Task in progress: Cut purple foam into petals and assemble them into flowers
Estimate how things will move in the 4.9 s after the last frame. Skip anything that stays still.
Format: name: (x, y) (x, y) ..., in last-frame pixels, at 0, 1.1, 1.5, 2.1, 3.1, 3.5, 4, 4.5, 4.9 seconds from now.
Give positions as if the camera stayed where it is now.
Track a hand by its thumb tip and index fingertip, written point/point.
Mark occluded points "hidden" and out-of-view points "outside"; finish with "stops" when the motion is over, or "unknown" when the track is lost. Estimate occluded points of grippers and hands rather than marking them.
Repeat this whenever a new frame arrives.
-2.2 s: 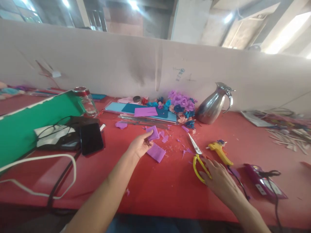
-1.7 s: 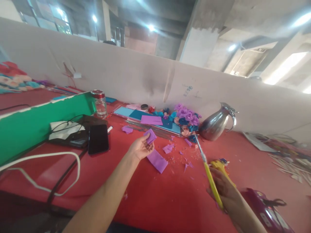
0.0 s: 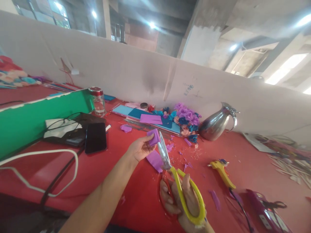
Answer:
scissors with yellow and red handles: (173, 173) (176, 176) (176, 173) (175, 175) (199, 165) stops
small folded purple foam piece: (154, 137) (155, 139) (158, 141) (159, 144) (164, 146) (167, 147) (172, 145) stops
left hand: (153, 136)/(153, 135) (155, 139)/(155, 136) (157, 140)/(157, 137) (161, 143)/(159, 142) (167, 146)/(166, 144) (169, 149)/(166, 141) (164, 151)/(163, 144) (169, 146)/(165, 146) (168, 147)/(165, 145)
right hand: (185, 173)/(166, 183) (184, 176)/(170, 201) (184, 173)/(169, 197) (182, 173)/(169, 199) (168, 148)/(165, 148) (170, 151)/(169, 151) (176, 148)/(175, 149) (173, 149)/(172, 148) (175, 149)/(173, 148)

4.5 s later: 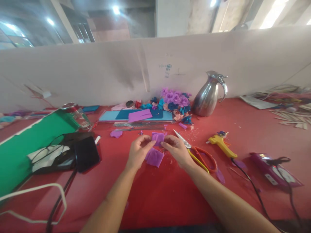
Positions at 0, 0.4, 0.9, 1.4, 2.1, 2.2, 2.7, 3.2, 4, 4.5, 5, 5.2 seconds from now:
small folded purple foam piece: (158, 139) (157, 138) (156, 139) (157, 139) (157, 142) (157, 143) (156, 142) (156, 143) (154, 143) (157, 145) stops
left hand: (156, 142)/(153, 142) (155, 142)/(152, 141) (153, 143)/(150, 140) (155, 143)/(151, 141) (156, 143)/(157, 142) (156, 143)/(157, 142) (157, 142)/(157, 140) (157, 144)/(157, 142) (156, 144)/(155, 143) (160, 147)/(160, 144) (160, 148)/(161, 146) (161, 148)/(162, 147)

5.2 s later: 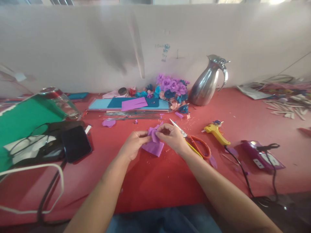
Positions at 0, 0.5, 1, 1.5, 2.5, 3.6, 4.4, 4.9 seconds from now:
scissors with yellow and red handles: (188, 138) (188, 138) (188, 138) (188, 138) (188, 138) (189, 137) (159, 135) (161, 135)
small folded purple foam piece: (154, 134) (155, 134) (155, 134) (155, 133) (151, 131) (138, 124) (137, 116) (140, 116)
left hand: (155, 137)/(157, 136) (155, 134)/(154, 141) (154, 134)/(155, 140) (155, 134)/(156, 139) (154, 132)/(154, 131) (139, 123)/(136, 124) (137, 118)/(135, 116) (139, 119)/(137, 116)
right hand: (156, 133)/(158, 134) (158, 133)/(159, 133) (157, 133)/(159, 134) (157, 134)/(159, 132) (153, 137)/(156, 136) (188, 151)/(189, 134) (158, 146)/(160, 129) (159, 145)/(161, 130)

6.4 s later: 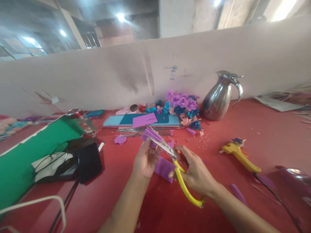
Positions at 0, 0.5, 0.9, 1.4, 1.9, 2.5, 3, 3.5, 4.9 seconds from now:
scissors with yellow and red handles: (175, 159) (175, 161) (174, 162) (175, 162) (178, 158) (177, 161) (177, 161) (179, 161) (192, 150)
small folded purple foam piece: (152, 137) (152, 137) (151, 137) (151, 138) (157, 141) (156, 143) (155, 143) (160, 145) (173, 158)
left hand: (150, 138)/(150, 131) (151, 138)/(150, 136) (151, 138)/(150, 134) (151, 137)/(150, 136) (160, 142)/(160, 142) (159, 142)/(160, 141) (159, 142)/(160, 142) (162, 146)/(164, 148) (178, 162)/(179, 159)
right hand: (171, 170)/(173, 154) (174, 170)/(172, 155) (172, 170)/(172, 158) (173, 168)/(174, 159) (176, 167)/(176, 155) (174, 169)/(175, 161) (174, 168)/(176, 161) (176, 168)/(176, 160) (179, 157)/(183, 148)

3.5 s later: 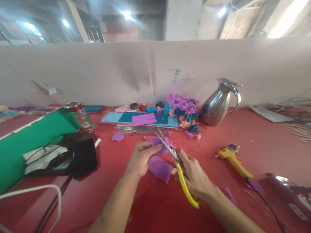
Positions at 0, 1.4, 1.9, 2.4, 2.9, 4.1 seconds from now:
scissors with yellow and red handles: (177, 162) (190, 151) (197, 148) (195, 150) (183, 152) (175, 162)
small folded purple foam piece: (160, 145) (171, 159) (173, 150) (170, 150) (155, 142) (155, 141)
left hand: (162, 146)/(163, 148) (176, 162)/(176, 160) (178, 156)/(175, 150) (177, 152)/(176, 150) (157, 141)/(154, 139) (158, 141)/(155, 141)
right hand: (173, 168)/(174, 161) (177, 158)/(181, 149) (182, 150)/(188, 145) (179, 152)/(186, 148) (174, 162)/(178, 148) (168, 171)/(171, 156)

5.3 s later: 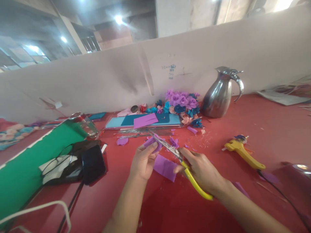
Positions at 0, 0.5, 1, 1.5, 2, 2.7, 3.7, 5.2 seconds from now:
scissors with yellow and red handles: (182, 161) (183, 161) (190, 149) (193, 148) (199, 145) (200, 144) (198, 145) (179, 160)
small folded purple foam piece: (153, 144) (156, 146) (162, 149) (174, 153) (177, 146) (178, 151) (177, 150) (153, 140)
left hand: (158, 143)/(156, 140) (164, 148)/(164, 146) (168, 150)/(167, 147) (182, 159)/(180, 155) (180, 152)/(180, 150) (179, 153)/(182, 158) (182, 155)/(182, 154) (152, 140)/(151, 140)
right hand: (177, 164)/(180, 161) (177, 164)/(179, 157) (180, 155)/(185, 153) (181, 156)/(184, 149) (182, 151)/(186, 146) (182, 153)/(187, 150) (181, 153)/(184, 150) (180, 166)/(176, 158)

